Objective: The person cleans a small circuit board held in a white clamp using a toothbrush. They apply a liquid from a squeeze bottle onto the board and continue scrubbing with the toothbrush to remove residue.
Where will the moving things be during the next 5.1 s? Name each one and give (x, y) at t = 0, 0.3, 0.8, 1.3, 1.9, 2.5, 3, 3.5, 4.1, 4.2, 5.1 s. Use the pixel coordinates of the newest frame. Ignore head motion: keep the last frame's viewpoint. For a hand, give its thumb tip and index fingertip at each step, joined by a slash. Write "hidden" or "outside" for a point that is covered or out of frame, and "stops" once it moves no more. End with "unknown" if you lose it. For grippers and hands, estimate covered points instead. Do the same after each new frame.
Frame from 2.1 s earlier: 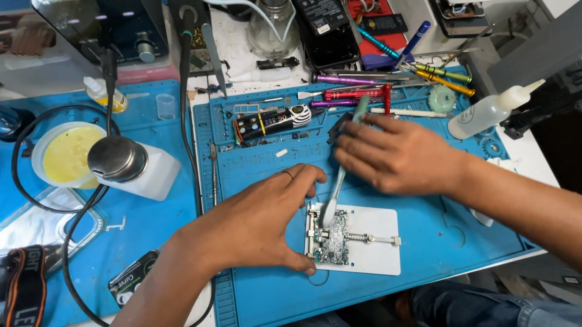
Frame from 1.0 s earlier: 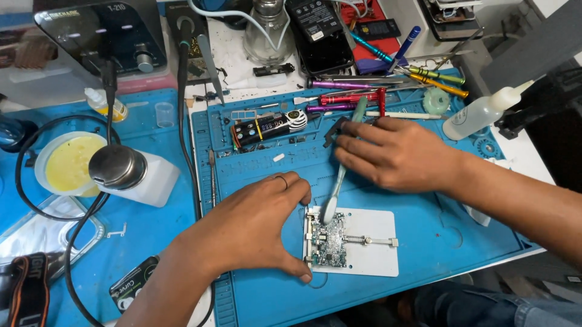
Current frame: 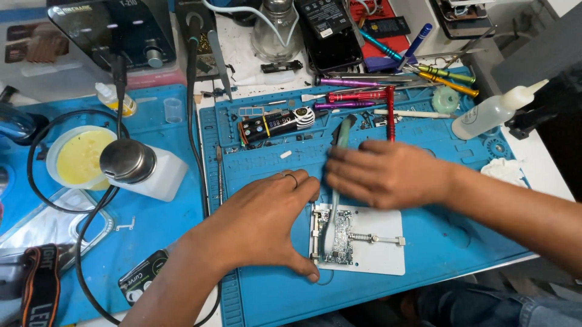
pale green and white toothbrush: (336, 186) (341, 168) (340, 198) (345, 205) (351, 195) (359, 175) (349, 198) (357, 182) (350, 202) (358, 168) (356, 152)
right hand: (343, 188)/(329, 178) (348, 167)/(334, 160) (346, 201)/(332, 189) (349, 207)/(337, 196) (356, 194)/(343, 188) (367, 172)/(351, 167) (353, 200)/(341, 189) (359, 179)/(347, 178) (355, 202)/(341, 192) (364, 162)/(350, 161) (365, 152)/(348, 143)

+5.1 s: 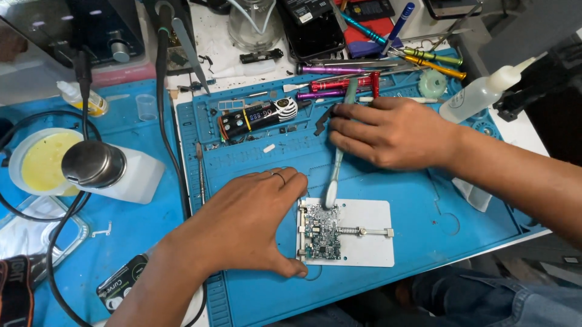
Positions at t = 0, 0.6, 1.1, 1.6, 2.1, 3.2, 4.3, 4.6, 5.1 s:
pale green and white toothbrush: (341, 144) (329, 157) (331, 144) (323, 172) (322, 194) (334, 190) (337, 185) (334, 195) (333, 157)
right hand: (350, 143)/(333, 134) (336, 154)/(323, 149) (338, 143)/(326, 136) (324, 170)/(315, 161) (327, 196)/(314, 185) (334, 191)/(324, 184) (339, 187)/(327, 179) (337, 195)/(323, 189) (340, 154)/(325, 148)

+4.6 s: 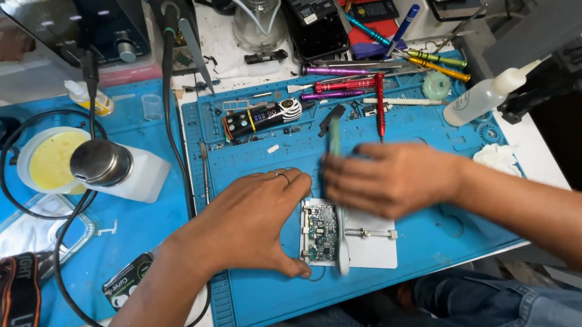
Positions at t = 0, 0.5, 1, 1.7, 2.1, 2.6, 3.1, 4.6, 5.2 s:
pale green and white toothbrush: (338, 196) (338, 158) (336, 145) (322, 197) (334, 148) (327, 189) (338, 192) (360, 139) (336, 205)
white clamp with small circuit board: (349, 233) (350, 234) (350, 234) (349, 233) (350, 233) (350, 233) (349, 232) (350, 245) (350, 245)
right hand: (341, 197)/(327, 191) (344, 155)/(329, 149) (343, 141)/(327, 136) (325, 201)/(312, 187) (343, 146)/(326, 141) (333, 200)/(317, 182) (340, 187)/(329, 183) (373, 135)/(352, 134) (340, 205)/(330, 194)

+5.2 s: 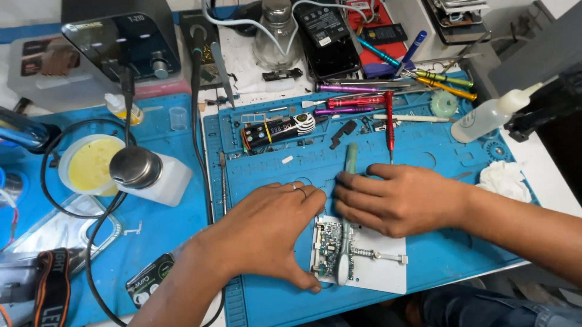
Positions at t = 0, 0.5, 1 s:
pale green and white toothbrush: (346, 214) (349, 198) (359, 168)
right hand: (351, 214)/(341, 204) (354, 194)/(341, 186) (367, 165)/(355, 158)

